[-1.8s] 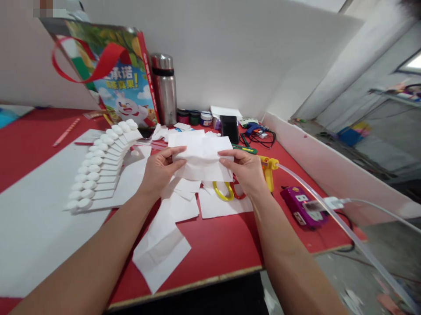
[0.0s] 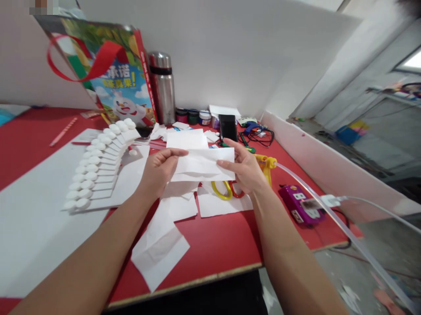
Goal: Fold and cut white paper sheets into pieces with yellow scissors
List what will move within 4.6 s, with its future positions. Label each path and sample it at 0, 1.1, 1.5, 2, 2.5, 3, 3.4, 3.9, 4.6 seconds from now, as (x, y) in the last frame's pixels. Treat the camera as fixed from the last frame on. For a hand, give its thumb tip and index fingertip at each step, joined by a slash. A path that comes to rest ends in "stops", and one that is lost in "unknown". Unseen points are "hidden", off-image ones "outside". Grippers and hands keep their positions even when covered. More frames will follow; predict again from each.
yellow and red scissors: (224, 187) (224, 187) (224, 187) (224, 187) (224, 187) (224, 187) (221, 176) (228, 182) (244, 200)
folded white paper sheet: (203, 164) (206, 164) (210, 166) (210, 172) (207, 176) (206, 175) (202, 163) (198, 157) (202, 163)
left hand: (183, 157)/(186, 154) (193, 166)/(193, 161) (189, 171)/(189, 168) (195, 170)/(192, 174) (202, 188)/(208, 174) (204, 187)/(207, 176) (199, 177)/(201, 160) (196, 172)/(197, 153) (200, 176)/(203, 153)
right hand: (218, 162)/(222, 141) (223, 164)/(221, 158) (229, 164)/(228, 164) (227, 159)/(228, 162) (224, 161)/(224, 158) (229, 159)/(226, 157) (227, 186)/(230, 173) unknown

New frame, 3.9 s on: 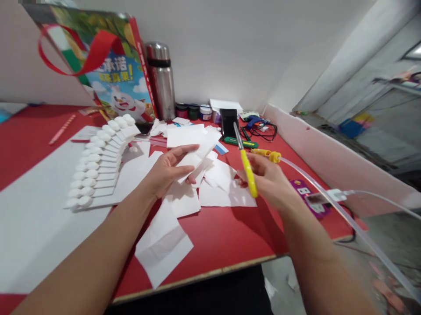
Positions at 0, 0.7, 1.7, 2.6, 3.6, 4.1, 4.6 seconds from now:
yellow and red scissors: (231, 178) (250, 196) (245, 194) (243, 195) (244, 149) (239, 152) (230, 155)
folded white paper sheet: (199, 153) (204, 158) (205, 160) (194, 171) (197, 168) (199, 167) hidden
white paper piece: hidden hidden hidden (221, 153) (221, 153) (221, 153) (208, 153)
left hand: (198, 168)/(199, 148) (203, 172)/(205, 149) (205, 174)/(207, 150) (203, 175)/(208, 150) (201, 161)/(199, 143) (203, 156)/(202, 147) unknown

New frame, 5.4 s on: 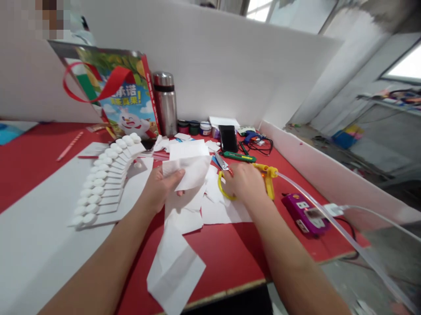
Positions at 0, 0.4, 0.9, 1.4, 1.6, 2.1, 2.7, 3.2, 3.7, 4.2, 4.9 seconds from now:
yellow and red scissors: (224, 175) (224, 197) stops
white paper piece: (187, 172) (196, 166) (158, 161) (159, 163) (156, 162) (162, 165) (189, 189) (182, 195) (182, 206) hidden hidden
white paper piece: hidden hidden (200, 176) (205, 173) (214, 164) (206, 188) (227, 161) (199, 189) (200, 188) (197, 195) (194, 196)
left hand: (188, 170)/(185, 177) (176, 157)/(187, 160) (160, 162)/(166, 141) (152, 155)/(166, 143) (149, 154)/(162, 141) (156, 157)/(171, 146) (186, 176)/(206, 177) (191, 175)/(208, 174) (194, 188)/(207, 175) (197, 191)/(212, 177) (197, 188)/(211, 178)
right hand: (227, 168)/(231, 173) (204, 163)/(207, 168) (215, 186)/(199, 178) (219, 164)/(222, 170) (236, 154)/(239, 160) (215, 187)/(214, 189) (235, 153)/(234, 157) (206, 172)/(204, 176) (207, 169)/(215, 172) (201, 173)/(209, 174) (199, 174)/(207, 174)

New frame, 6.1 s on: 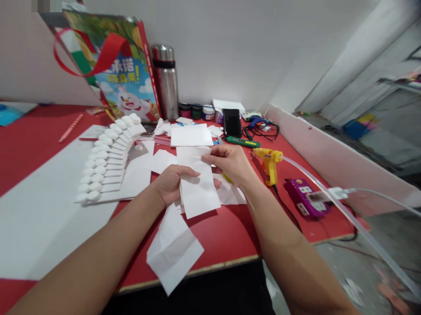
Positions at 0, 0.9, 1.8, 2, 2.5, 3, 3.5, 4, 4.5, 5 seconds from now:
white paper piece: (198, 181) (171, 147) (171, 147) (168, 147) hidden hidden hidden hidden hidden hidden
white paper piece: hidden (214, 169) (207, 146) (235, 133) (199, 164) (199, 165) (198, 166) (194, 163) (180, 152) hidden
creased white paper piece: (174, 249) (174, 249) (174, 249) (174, 249) (174, 249) (174, 249) (174, 249) (174, 249) (174, 249) (190, 159)
left hand: (199, 174)/(215, 167) (172, 152)/(181, 128) (172, 154)/(179, 130) (170, 153)/(177, 130) (192, 154)/(207, 149) (194, 152)/(209, 150) (196, 155)/(208, 151) (192, 153)/(206, 149) (176, 140)/(193, 139) (193, 157)/(207, 154)
right hand: (200, 157)/(209, 159) (206, 151)/(208, 154) (215, 148)/(218, 146) (245, 132)/(253, 135) (206, 144)/(209, 142) (207, 146)/(211, 148) (205, 147)/(207, 148) (205, 144)/(209, 144) (164, 234)/(190, 218) (198, 151)/(205, 150)

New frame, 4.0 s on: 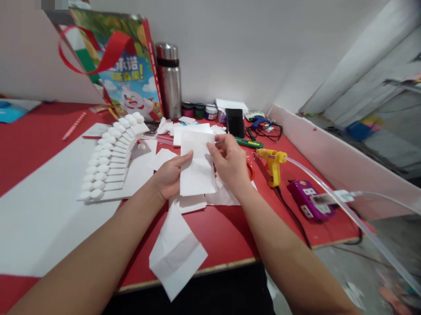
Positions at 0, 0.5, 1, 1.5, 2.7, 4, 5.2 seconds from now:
white paper piece: (197, 164) (183, 153) hidden hidden hidden hidden hidden
creased white paper piece: (177, 253) (177, 253) (195, 160) (196, 161) (196, 159) (159, 141) (170, 149)
white paper piece: hidden hidden hidden hidden hidden (193, 175) (219, 141)
left hand: (195, 153)/(209, 149) (179, 140)/(196, 139) (196, 158)/(210, 154) (195, 157)/(211, 154) (192, 150)/(210, 146) (162, 136)/(168, 119) (171, 143)/(180, 137)
right hand: (209, 145)/(213, 145) (167, 235)/(193, 219) (202, 152)/(208, 151) (209, 153)/(204, 142) (202, 163)/(201, 149) (182, 179)/(184, 170) (231, 134)/(236, 136)

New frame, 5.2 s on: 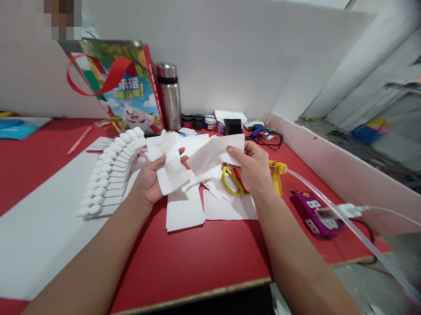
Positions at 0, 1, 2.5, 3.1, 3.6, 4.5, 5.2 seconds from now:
white paper piece: (216, 154) (198, 191) (194, 184) (159, 155) (164, 158) hidden hidden
white paper piece: hidden hidden hidden (202, 168) (204, 159) (188, 170) (184, 174)
left hand: (168, 156)/(178, 149) (195, 172)/(211, 175) (194, 169)/(210, 171) (150, 145)/(164, 132) (155, 148)/(167, 137) (182, 161)/(205, 166) (181, 161)/(200, 164)
right hand: (227, 148)/(232, 149) (204, 167)/(206, 172) (205, 158)/(208, 161) (204, 190)/(187, 184) (210, 158)/(212, 159) (193, 183)/(188, 185) (195, 180)/(197, 177)

